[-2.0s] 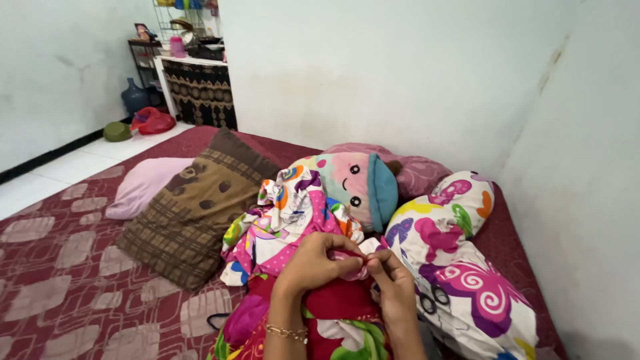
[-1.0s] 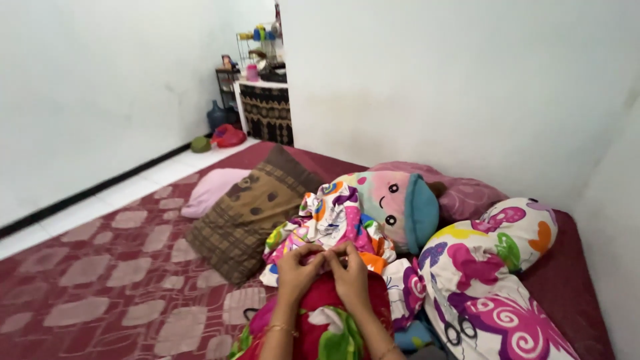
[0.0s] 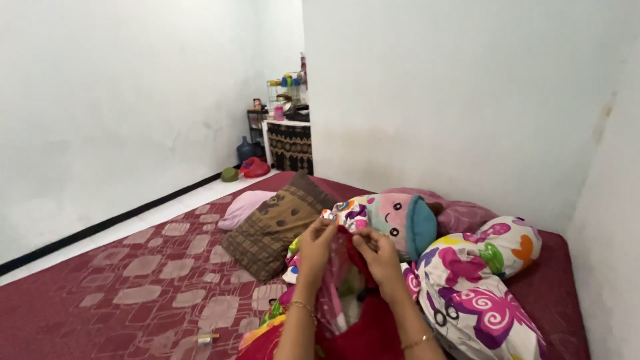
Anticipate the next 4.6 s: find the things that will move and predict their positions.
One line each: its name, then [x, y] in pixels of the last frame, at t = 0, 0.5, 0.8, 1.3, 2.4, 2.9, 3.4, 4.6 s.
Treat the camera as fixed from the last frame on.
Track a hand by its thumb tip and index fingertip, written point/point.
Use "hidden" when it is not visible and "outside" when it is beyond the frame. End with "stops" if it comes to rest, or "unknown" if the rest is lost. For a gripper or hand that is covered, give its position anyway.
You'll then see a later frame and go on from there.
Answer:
red floral bolster pillow with cover: [345, 325] [338, 337] [336, 343] [333, 342] [288, 225] [254, 245] [303, 270] [362, 324]
left hand: [334, 227]/[337, 225] [352, 250]/[353, 251] [356, 249]/[359, 249] [367, 237]/[359, 232] [206, 51]/[191, 99] [205, 169]/[204, 195] [217, 142]/[199, 112] [341, 233]/[338, 230]
right hand: [355, 235]/[353, 233] [362, 251]/[362, 253] [369, 251]/[367, 254] [367, 226]/[365, 226] outside [223, 118]/[232, 125] [297, 142]/[294, 148] [356, 227]/[356, 233]

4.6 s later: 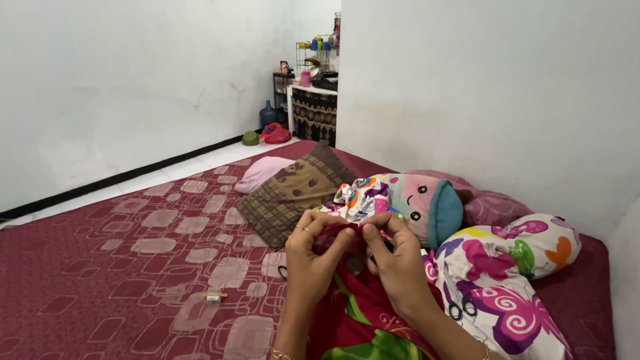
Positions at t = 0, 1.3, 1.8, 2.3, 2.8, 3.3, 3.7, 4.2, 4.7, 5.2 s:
red floral bolster pillow with cover: [360, 320] [357, 330] [361, 332] [362, 334] [370, 335] [366, 328] [360, 316] [352, 309] [370, 329] [374, 333]
left hand: [350, 229]/[348, 226] [352, 238]/[347, 232] [358, 248]/[353, 240] [349, 242]/[349, 239] [346, 242]/[345, 241] [321, 235]/[316, 230] [270, 226]/[266, 229] [244, 224]/[242, 227] [315, 236]/[317, 241] [340, 252]/[335, 257]
right hand: [365, 226]/[366, 232] [366, 225]/[368, 236] [360, 235]/[363, 244] [362, 235]/[371, 244] [355, 242]/[355, 235] [371, 245]/[373, 236] [366, 249]/[385, 234] [421, 230]/[411, 223] [335, 242]/[331, 236] [347, 245]/[348, 247]

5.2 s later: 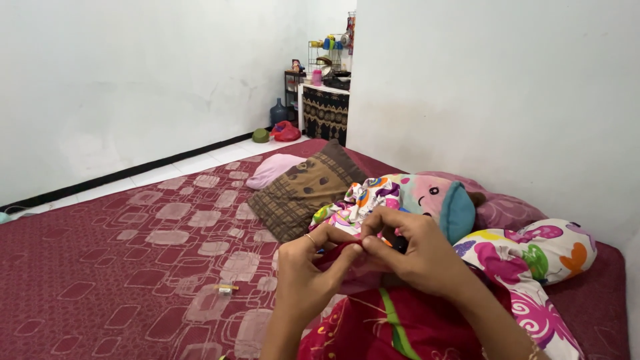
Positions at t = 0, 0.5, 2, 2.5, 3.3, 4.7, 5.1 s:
red floral bolster pillow with cover: [390, 325] [399, 328] [403, 335] [405, 339] [412, 344] [415, 348] [419, 348]
left hand: [358, 246]/[353, 250] [369, 257]/[352, 235] [380, 273]/[356, 253] [367, 250]/[371, 245] [376, 273]/[374, 274] [384, 265]/[380, 266] [388, 270]/[373, 268]
right hand: [365, 239]/[365, 241] [363, 246]/[360, 251] [367, 259]/[363, 265] [381, 237]/[379, 245] [375, 264]/[370, 261] [383, 259]/[383, 264] [383, 270]/[376, 273]

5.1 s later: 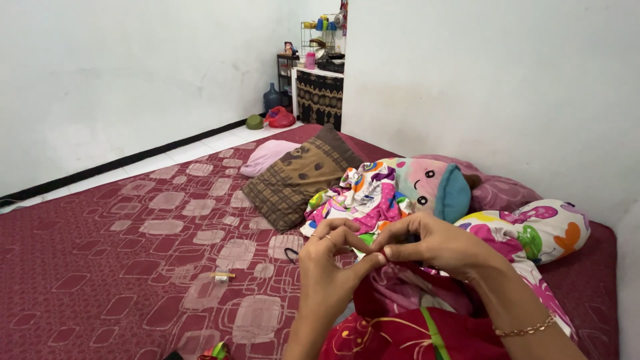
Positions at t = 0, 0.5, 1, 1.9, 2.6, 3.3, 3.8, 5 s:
red floral bolster pillow with cover: [415, 332] [410, 329] [412, 321] [394, 316] [394, 317] [393, 319] [396, 319] [387, 316]
left hand: [383, 255]/[369, 253] [382, 265]/[378, 257] [360, 252]/[363, 250] [357, 238]/[358, 235] [353, 236]/[351, 231] [373, 254]/[365, 246] [374, 258]/[360, 249] [345, 234]/[344, 229]
right hand: [378, 255]/[371, 258] [390, 233]/[387, 241] [400, 219]/[392, 223] [371, 229]/[364, 233] [371, 228]/[372, 231] [366, 240]/[370, 245] [368, 247]/[364, 251] [355, 240]/[360, 217]

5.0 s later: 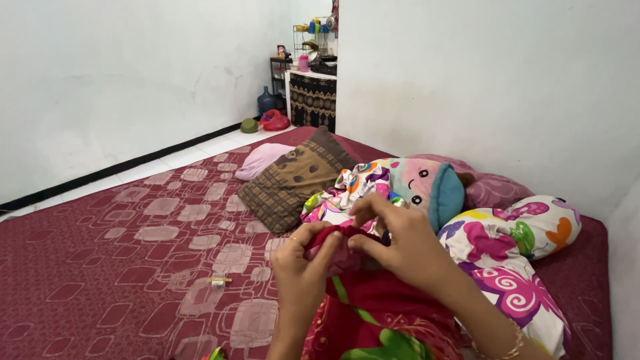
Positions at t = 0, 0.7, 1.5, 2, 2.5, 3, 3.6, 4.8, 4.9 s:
red floral bolster pillow with cover: [380, 315] [351, 300] [347, 309] [372, 320] [378, 322] [387, 322] [396, 323] [418, 312] [405, 295]
left hand: [337, 235]/[336, 230] [264, 222]/[264, 215] [260, 218]/[265, 214] [335, 238]/[334, 235] [365, 261]/[340, 247] [357, 255]/[356, 255] [363, 254]/[363, 250] [395, 325]/[346, 252] [350, 310]/[364, 282]
right hand: [348, 241]/[352, 217] [384, 218]/[381, 211] [411, 217]/[412, 208] [348, 234]/[347, 232] [355, 245]/[340, 234] [368, 231]/[367, 237] [369, 243]/[374, 246] [392, 201]/[386, 201] [420, 162]/[415, 166]

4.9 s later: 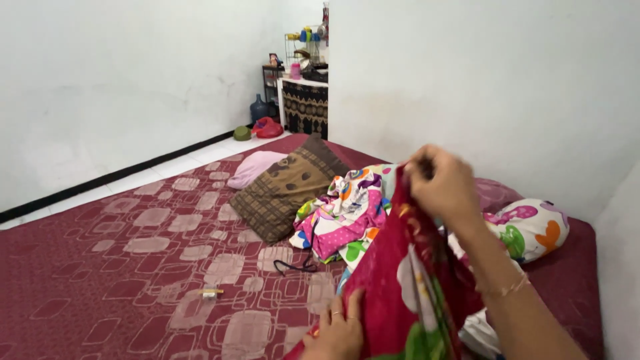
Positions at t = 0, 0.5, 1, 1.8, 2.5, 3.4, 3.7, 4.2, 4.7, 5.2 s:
red floral bolster pillow with cover: [400, 300] [392, 249] [339, 228] [303, 277] [264, 267] [280, 260] [287, 258] [286, 268] [288, 274] [288, 273]
left hand: [346, 316]/[359, 288] [313, 219]/[329, 212] [301, 179]/[308, 182] [298, 234]/[296, 234] [317, 229]/[305, 230] [366, 246]/[358, 221] [377, 266]/[381, 241] [356, 252]/[351, 242] [393, 272]/[391, 275] [388, 271]/[389, 272]
right hand: [412, 168]/[407, 171] [500, 48]/[493, 54] [434, 31]/[432, 41] [315, 224]/[321, 218] [340, 219]/[340, 221] [372, 233]/[370, 232] [407, 235]/[402, 236] [412, 256]/[412, 260] [417, 279]/[416, 281] [402, 277]/[402, 281]

